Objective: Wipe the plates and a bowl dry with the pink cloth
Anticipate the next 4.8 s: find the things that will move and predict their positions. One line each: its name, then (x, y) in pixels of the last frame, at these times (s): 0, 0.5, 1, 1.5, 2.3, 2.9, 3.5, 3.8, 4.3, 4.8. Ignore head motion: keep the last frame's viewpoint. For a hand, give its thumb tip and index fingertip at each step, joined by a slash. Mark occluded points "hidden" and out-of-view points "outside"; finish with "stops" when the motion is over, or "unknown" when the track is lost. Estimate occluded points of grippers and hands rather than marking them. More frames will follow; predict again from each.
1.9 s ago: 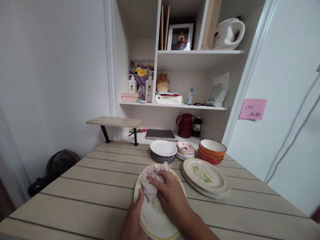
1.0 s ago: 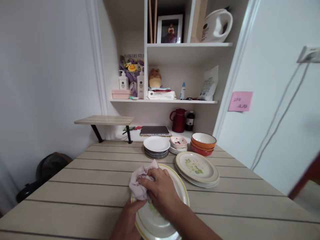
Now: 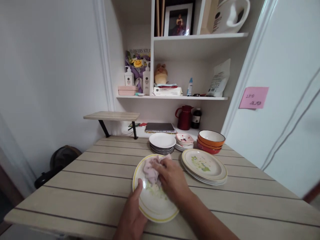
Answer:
yellow-rimmed floral plate: (157, 188) (154, 185) (162, 192) (155, 182) (161, 186) (160, 187) (165, 193) (161, 189) (145, 176) (156, 185)
pink cloth: (153, 169) (144, 188) (155, 167) (150, 194) (142, 177) (170, 158) (150, 169) (159, 161) (153, 188) (164, 168)
left hand: (146, 180)/(154, 173) (139, 178)/(150, 171) (139, 178)/(155, 172) (132, 174)/(153, 169) (140, 175)/(154, 170) (145, 175)/(156, 171) (151, 177)/(156, 174) (149, 177)/(158, 174) (129, 174)/(141, 165) (143, 174)/(153, 170)
right hand: (160, 173)/(150, 164) (149, 189)/(139, 185) (160, 175)/(151, 165) (158, 216)/(154, 212) (145, 194)/(144, 195) (169, 166)/(165, 159) (150, 182)/(146, 169) (158, 172)/(157, 162) (158, 197)/(149, 187) (167, 176)/(165, 171)

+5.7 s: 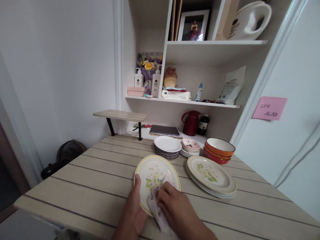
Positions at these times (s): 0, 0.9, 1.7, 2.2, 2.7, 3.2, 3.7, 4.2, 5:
yellow-rimmed floral plate: (157, 185) (164, 192) (161, 190) (167, 198) (162, 191) (167, 195) (162, 194) (158, 187) (160, 188)
pink cloth: (158, 208) (164, 169) (164, 199) (160, 169) (164, 202) (171, 167) (162, 165) (168, 187) (167, 167)
left hand: (143, 175)/(154, 172) (143, 176)/(159, 172) (139, 174)/(159, 172) (147, 176)/(158, 172) (146, 175)/(160, 173) (153, 177)/(159, 176) (152, 176)/(160, 173) (144, 175)/(155, 169) (140, 174)/(155, 168)
right hand: (162, 201)/(155, 200) (166, 177)/(161, 167) (171, 227)/(164, 220) (157, 188)/(154, 168) (172, 231)/(162, 217) (172, 176)/(167, 169) (163, 180)/(157, 170) (174, 208)/(165, 203) (169, 179)/(164, 172)

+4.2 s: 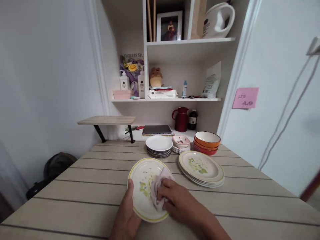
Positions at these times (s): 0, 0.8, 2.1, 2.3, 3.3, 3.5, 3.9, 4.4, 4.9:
yellow-rimmed floral plate: (151, 189) (153, 190) (154, 192) (153, 191) (147, 189) (141, 188) (151, 177) (149, 179) (146, 183)
pink cloth: (160, 187) (158, 167) (141, 187) (148, 165) (143, 188) (136, 187) (142, 177) (145, 174) (137, 164)
left hand: (136, 179)/(147, 171) (131, 180)/(147, 170) (131, 181)/(146, 176) (133, 179)/(147, 173) (137, 184)/(141, 175) (135, 182)/(138, 173) (126, 177)/(111, 165) (146, 187)/(152, 171) (140, 170)/(141, 159)
right hand: (168, 207)/(158, 204) (161, 179)/(156, 172) (139, 205)/(133, 196) (151, 179)/(147, 172) (167, 167)/(165, 157) (157, 180)/(145, 180) (163, 171)/(150, 174) (162, 170)/(150, 173) (162, 170)/(147, 174)

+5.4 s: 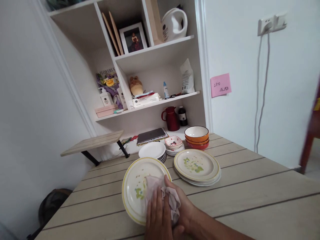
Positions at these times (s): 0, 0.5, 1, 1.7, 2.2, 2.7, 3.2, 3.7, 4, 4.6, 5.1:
yellow-rimmed floral plate: (147, 191) (145, 202) (154, 183) (152, 190) (148, 198) (154, 185) (148, 201) (156, 184) (153, 192) (145, 191) (156, 202)
pink cloth: (162, 197) (132, 190) (157, 195) (159, 182) (139, 179) (157, 194) (146, 180) (157, 179) (153, 185) (146, 189) (151, 197)
left hand: (170, 218)/(167, 196) (139, 197)/(135, 182) (161, 209)/(162, 187) (166, 198)/(165, 177) (145, 187)/(142, 171) (169, 214)/(165, 188) (153, 193)/(150, 173) (128, 177)/(123, 167) (123, 186)/(141, 180) (134, 188)/(142, 181) (141, 189)/(152, 182)
right hand: (163, 177)/(148, 189) (158, 181)/(145, 190) (167, 171)/(154, 175) (165, 176)/(155, 179) (161, 178)/(150, 182) (167, 173)/(156, 177) (161, 178)/(149, 183) (168, 173)/(158, 173) (167, 174)/(155, 175) (164, 182)/(160, 164) (160, 219)/(150, 193)

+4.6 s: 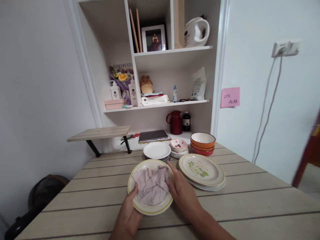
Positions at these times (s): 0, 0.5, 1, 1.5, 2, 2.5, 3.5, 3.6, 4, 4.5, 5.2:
yellow-rimmed floral plate: (151, 187) (162, 198) (159, 194) (161, 202) (162, 203) (157, 197) (161, 201) (160, 201) (158, 198) stops
pink cloth: (152, 185) (156, 194) (158, 168) (145, 174) (148, 205) (169, 198) (144, 194) (148, 179) (166, 208) (161, 177) (160, 171)
left hand: (140, 182)/(149, 176) (148, 184)/(158, 179) (142, 181)/(154, 176) (145, 183)/(157, 180) (145, 183)/(159, 184) (140, 182)/(154, 180) (142, 181)/(156, 184) (143, 182)/(156, 182) (140, 182)/(155, 182) (140, 181)/(156, 181) (140, 181)/(155, 179)
right hand: (171, 181)/(168, 162) (164, 216)/(156, 189) (167, 174)/(161, 170) (154, 184)/(146, 176) (157, 218)/(143, 202) (173, 205)/(168, 201) (150, 205)/(141, 185) (156, 186)/(147, 169) (168, 210)/(162, 208) (165, 184)/(162, 178) (166, 181)/(159, 173)

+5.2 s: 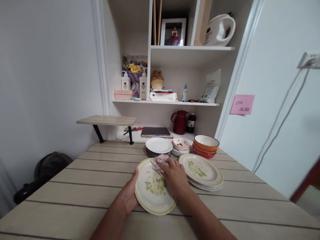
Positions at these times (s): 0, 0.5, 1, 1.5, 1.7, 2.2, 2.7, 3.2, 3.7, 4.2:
pink cloth: (160, 164) (143, 182) (155, 192) (161, 164) (157, 188) (159, 167) (149, 171) (143, 183) (154, 181) (160, 171)
left hand: (141, 169)/(155, 170) (143, 169)/(154, 171) (143, 170)/(156, 173) (144, 170)/(155, 171) (143, 170)/(156, 172) (146, 172)/(153, 171) (147, 174)/(151, 174) (146, 173)/(151, 175) (145, 172)/(147, 172) (145, 172)/(154, 172)
right hand: (165, 173)/(159, 166) (148, 193)/(137, 182) (158, 198)/(154, 192) (165, 175)/(156, 164) (161, 195)/(155, 186) (161, 176)/(156, 166) (149, 179)/(146, 165) (144, 199)/(140, 183) (154, 192)/(151, 177) (161, 177)/(157, 168)

